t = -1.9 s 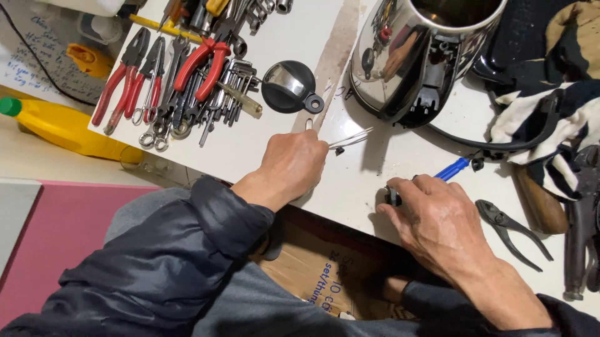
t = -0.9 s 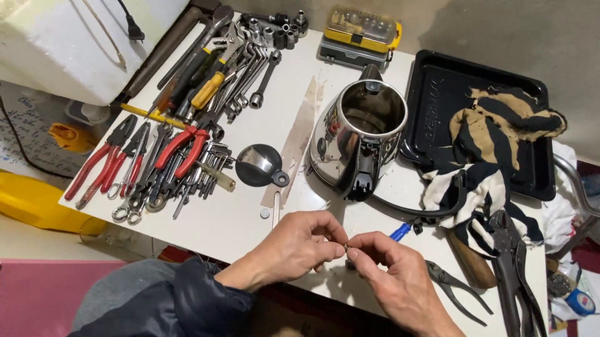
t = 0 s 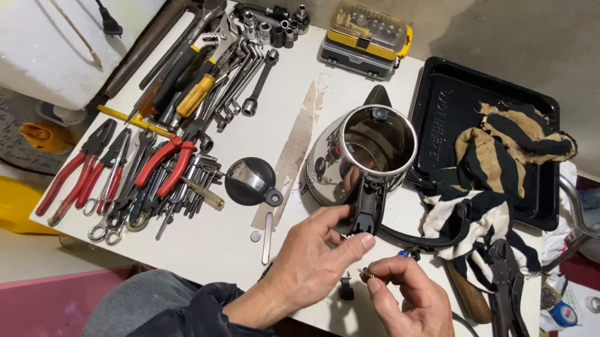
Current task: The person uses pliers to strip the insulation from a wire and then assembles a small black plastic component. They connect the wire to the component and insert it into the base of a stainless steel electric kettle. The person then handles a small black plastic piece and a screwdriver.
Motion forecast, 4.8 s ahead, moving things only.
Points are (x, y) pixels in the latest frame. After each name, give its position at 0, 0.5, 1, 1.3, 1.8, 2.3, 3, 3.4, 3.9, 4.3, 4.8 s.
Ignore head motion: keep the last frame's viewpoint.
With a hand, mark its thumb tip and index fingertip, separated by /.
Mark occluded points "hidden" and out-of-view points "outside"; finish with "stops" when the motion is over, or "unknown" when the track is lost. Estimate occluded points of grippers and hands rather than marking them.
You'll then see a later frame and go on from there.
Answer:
small metal screw: (364, 273) (392, 254) (378, 181) (374, 182) hidden hidden hidden (370, 170) hidden hidden hidden
left hand: (370, 236)/(354, 208) (372, 226)/(370, 221) (356, 222)/(368, 210) (353, 220)/(362, 222) (351, 222)/(357, 225) (350, 220)/(350, 225) (348, 217)/(345, 225) (350, 214)/(347, 223) (345, 218)/(343, 225) stops
right hand: (373, 281)/(371, 275) (399, 256)/(401, 246) (387, 190)/(388, 182) (385, 188)/(386, 185) (379, 181)/(375, 179) (370, 176)/(376, 173) (371, 166)/(394, 183) (375, 177)/(372, 166) (366, 169)/(376, 174) (364, 171)/(374, 167) (366, 170)/(375, 176)

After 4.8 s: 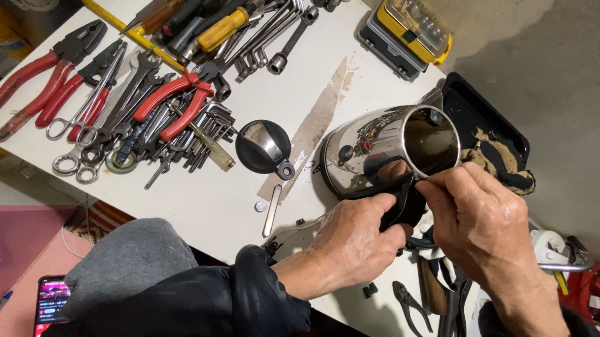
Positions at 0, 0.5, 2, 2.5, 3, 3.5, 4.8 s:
stainless steel electric kettle: (390, 154) (392, 156) (394, 158) (398, 159) (414, 165) (427, 171) (434, 133)
left hand: (403, 229)/(391, 233) (407, 229)/(397, 230) (389, 231)/(390, 232) (390, 229)/(391, 197) (384, 211)/(387, 200) (434, 218)/(413, 211) (431, 122)/(444, 106)
right hand: (425, 182)/(434, 191) (427, 186)/(439, 189) (438, 190)/(441, 186) (403, 241)/(400, 234) (371, 243)/(371, 247) (392, 248)/(395, 220) (391, 241)/(416, 181)

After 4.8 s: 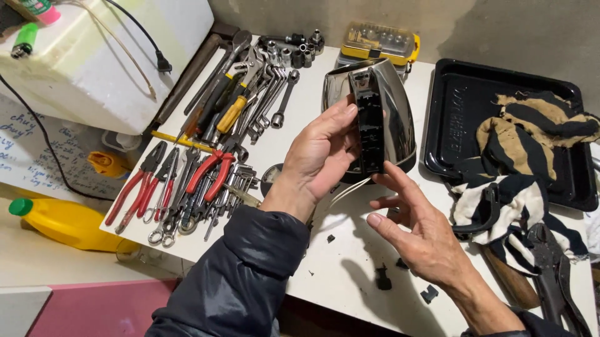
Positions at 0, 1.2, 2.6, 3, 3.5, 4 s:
stainless steel electric kettle: (368, 117) (372, 118) (377, 127) (375, 133) (372, 137) (372, 156)
left hand: (356, 110)/(369, 95) (354, 110)/(373, 93) (380, 151)/(373, 126) (373, 170)/(369, 144) (371, 184)/(370, 159) (376, 202)/(372, 168)
right hand: (372, 218)/(387, 162) (373, 222)/(383, 168) (366, 234)/(373, 184) (365, 236)/(372, 188) (366, 240)/(371, 197) (403, 235)/(401, 238)

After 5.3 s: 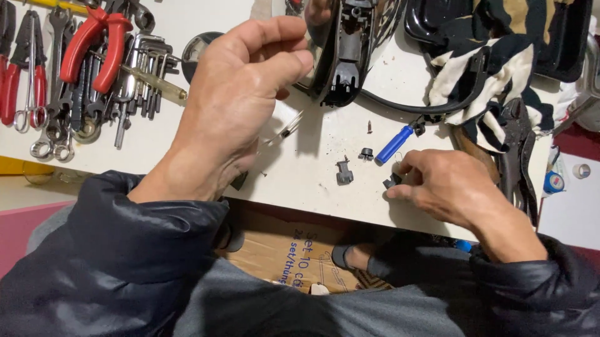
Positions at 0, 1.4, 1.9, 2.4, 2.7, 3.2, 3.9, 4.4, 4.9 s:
black plastic switch lever: (344, 171) (355, 163) (367, 158) (366, 164) (360, 162) (363, 150) (363, 151) (367, 144) (367, 153)
left hand: (308, 63)/(307, 30) (309, 63)/(319, 54) (352, 158)/(361, 139) (363, 146)/(360, 155) (354, 143)/(356, 156) (349, 145)/(354, 153) (345, 144)/(350, 153) (353, 139)/(356, 143) (356, 154)/(358, 152)
right hand: (388, 194)/(400, 175) (365, 175)/(361, 173) (386, 171)/(354, 166) (384, 168)/(360, 170) (375, 164)/(364, 171) (383, 151)/(368, 156) (375, 164)/(363, 157) (381, 153)/(364, 148) (381, 157)/(371, 150)

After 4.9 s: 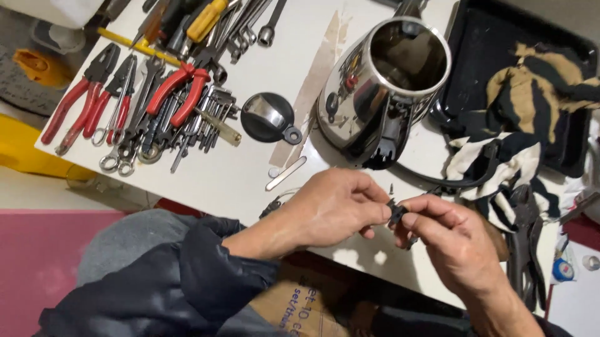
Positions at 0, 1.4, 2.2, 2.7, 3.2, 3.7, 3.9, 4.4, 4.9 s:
black plastic switch lever: (396, 214) (420, 225) (385, 233) (379, 237) (376, 238) (378, 237) (381, 235) (395, 225) (395, 225)
black switch assembly with white wires: (271, 209) (275, 208) (325, 231) (330, 239) (343, 246) (358, 248) (359, 247) (370, 245) (373, 247)
left hand: (391, 215)/(391, 213) (285, 206)/(283, 206) (327, 215)/(346, 218) (345, 216)/(334, 219) (363, 222)/(338, 226) (380, 221)/(344, 227) (385, 217)/(384, 237) (390, 210)/(390, 233) (394, 211)/(398, 241)
right hand: (406, 219)/(397, 211) (437, 226)/(441, 240) (403, 236)/(381, 221) (397, 239)/(377, 225) (395, 243)/(375, 228) (394, 242)/(376, 228) (396, 242)/(382, 226) (414, 228)/(392, 218) (413, 225)/(399, 223)

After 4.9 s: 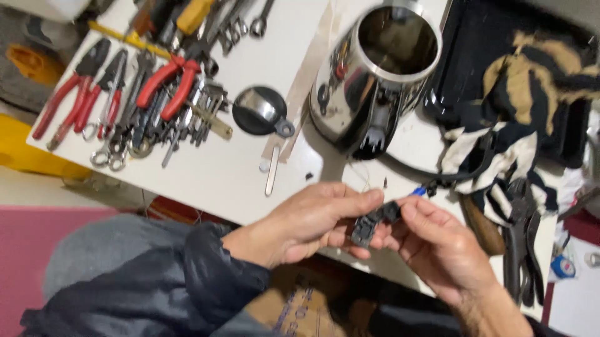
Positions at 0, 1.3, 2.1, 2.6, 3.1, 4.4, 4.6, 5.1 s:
black plastic switch lever: (388, 212) (398, 196) (400, 192) (397, 202) (400, 210) (409, 201) (444, 183) (472, 181)
black switch assembly with white wires: (364, 230) (359, 217) (373, 216) (373, 218) (373, 221) (371, 224) (356, 232) (347, 239)
left hand: (386, 195)/(390, 225) (377, 178)/(383, 200) (379, 187)/(393, 198) (378, 189)/(390, 193) (381, 191)/(390, 197) (381, 197)/(391, 200) (372, 204)/(377, 210) (354, 221)/(353, 222)
right hand: (406, 210)/(392, 209) (418, 188)/(406, 198) (422, 192)/(412, 188) (419, 204)/(409, 196) (420, 207)/(407, 206) (428, 195)/(416, 198) (459, 181)/(454, 186) (489, 179)/(489, 186)

